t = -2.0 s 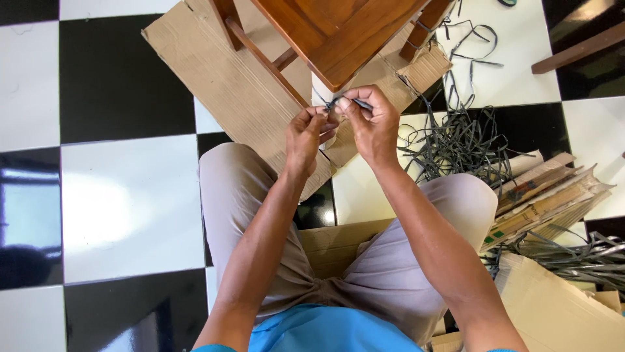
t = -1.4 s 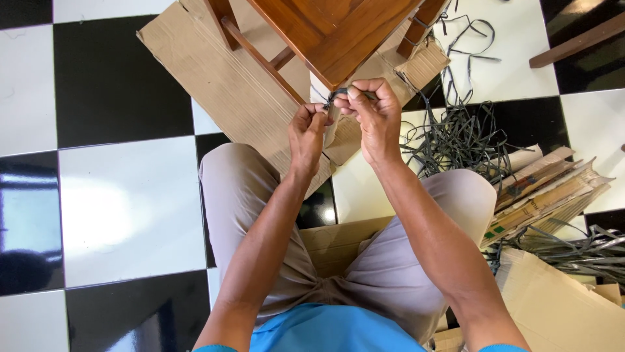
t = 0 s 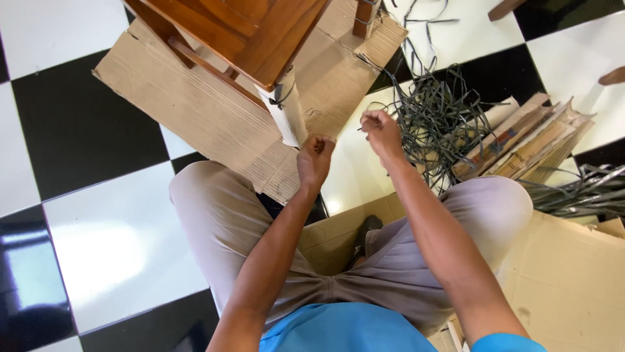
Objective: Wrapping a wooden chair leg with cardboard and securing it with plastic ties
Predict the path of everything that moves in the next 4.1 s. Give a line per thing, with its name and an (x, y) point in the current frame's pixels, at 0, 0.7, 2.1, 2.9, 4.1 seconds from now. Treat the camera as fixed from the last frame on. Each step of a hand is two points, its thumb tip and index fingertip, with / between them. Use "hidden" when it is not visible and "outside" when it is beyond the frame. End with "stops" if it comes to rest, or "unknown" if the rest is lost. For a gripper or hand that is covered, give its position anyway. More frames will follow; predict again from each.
black plastic tie: hidden (406, 146) (334, 147) (328, 155) (332, 100)
left hand: (334, 140)/(330, 144) (356, 178)/(354, 175) (340, 155)/(342, 156) (325, 151)/(327, 152) (265, 114)/(261, 102)
right hand: (362, 122)/(363, 116) (392, 161)/(401, 153) (346, 177)/(344, 169) (359, 185)/(356, 185) (329, 97)/(328, 93)

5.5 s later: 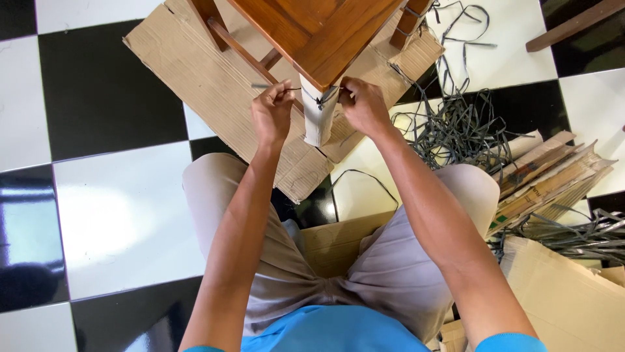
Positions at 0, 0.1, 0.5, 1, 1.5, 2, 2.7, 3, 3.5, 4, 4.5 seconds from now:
black plastic tie: (296, 89) (295, 93) (334, 102) (328, 121) (315, 127) (315, 130) (312, 133) (315, 135) (314, 132) stops
left hand: (292, 95)/(291, 84) (289, 99)/(288, 90) (291, 121)/(289, 119) (302, 127)/(302, 121) (307, 129)/(307, 125) (302, 131)/(299, 130) (315, 141)/(314, 142) (317, 143)/(316, 143) (310, 146)/(313, 141) (308, 144)/(310, 137) (307, 142)/(308, 140)
right hand: (343, 96)/(341, 100) (346, 95)/(338, 91) (349, 111)/(342, 108) (336, 128)/(330, 123) (325, 135)/(318, 130) (319, 135)/(318, 131) (315, 132)/(314, 129) (318, 129)/(322, 125) (314, 129)/(315, 128) (315, 133)/(313, 129) (320, 137)/(311, 130)

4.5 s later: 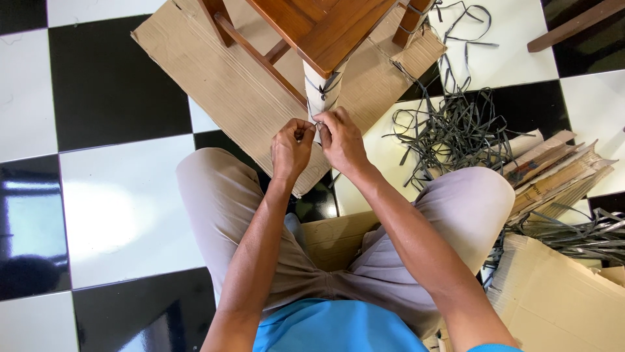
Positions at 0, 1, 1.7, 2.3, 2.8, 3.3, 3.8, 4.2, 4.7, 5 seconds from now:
black plastic tie: (314, 120) (312, 117) (315, 122) (315, 115) (320, 117) stops
left hand: (311, 133)/(312, 131) (303, 112)/(311, 117) (314, 119)/(316, 115) (313, 132)/(315, 118) (318, 125)/(314, 134) (308, 121)/(308, 129) (305, 115)/(303, 123) (303, 115)/(303, 120) (301, 113)/(304, 119) (308, 119)/(311, 125)
right hand: (324, 128)/(315, 121) (320, 123)/(316, 119) (324, 120)/(323, 117) (324, 123)/(318, 118) (330, 119)/(328, 116) (336, 112)/(338, 111) (342, 108)/(346, 110) (340, 112)/(343, 111) (337, 112)/(338, 111) (329, 114)/(327, 112)

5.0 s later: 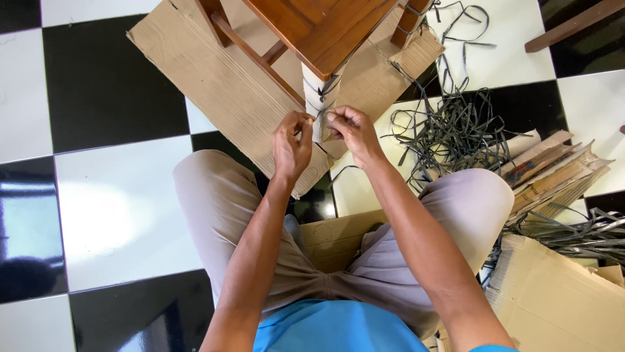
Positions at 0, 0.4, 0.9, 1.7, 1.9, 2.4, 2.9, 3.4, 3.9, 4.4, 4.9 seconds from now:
left hand: (308, 120)/(310, 126) (311, 121)/(314, 125) (299, 111)/(312, 116) (315, 109)/(317, 115) (317, 109)/(317, 114) (317, 108)/(320, 115) (317, 108)/(320, 115) (318, 109)/(320, 115) (315, 112)/(318, 115) (315, 123)/(315, 112) (315, 114)/(317, 111)

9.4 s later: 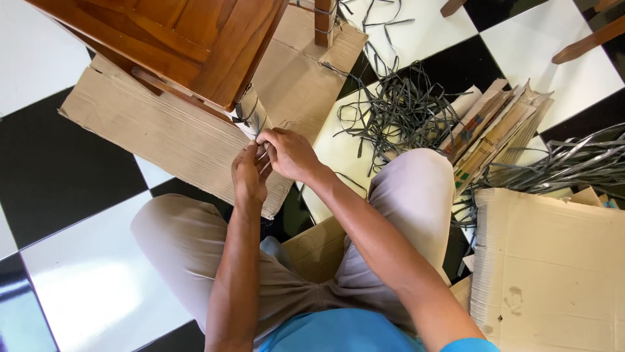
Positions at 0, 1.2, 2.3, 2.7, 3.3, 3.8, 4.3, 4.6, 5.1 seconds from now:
black plastic tie: (350, 179) (350, 179) (350, 179) (350, 179) (350, 179) (350, 179) (350, 179) (346, 169) (347, 166)
left hand: (251, 143)/(257, 145) (259, 146)/(263, 146) (255, 146)/(261, 148) (257, 147)/(264, 149) (322, 169)/(323, 171) (340, 187)/(339, 186) (338, 192)/(336, 191) stops
right hand: (269, 147)/(261, 145) (267, 135)/(266, 128) (265, 131)/(259, 125) (263, 131)/(258, 126) (316, 146)/(317, 137) (355, 177)/(357, 167) (349, 201)/(348, 188) (348, 208)/(344, 189) (345, 211)/(353, 189)

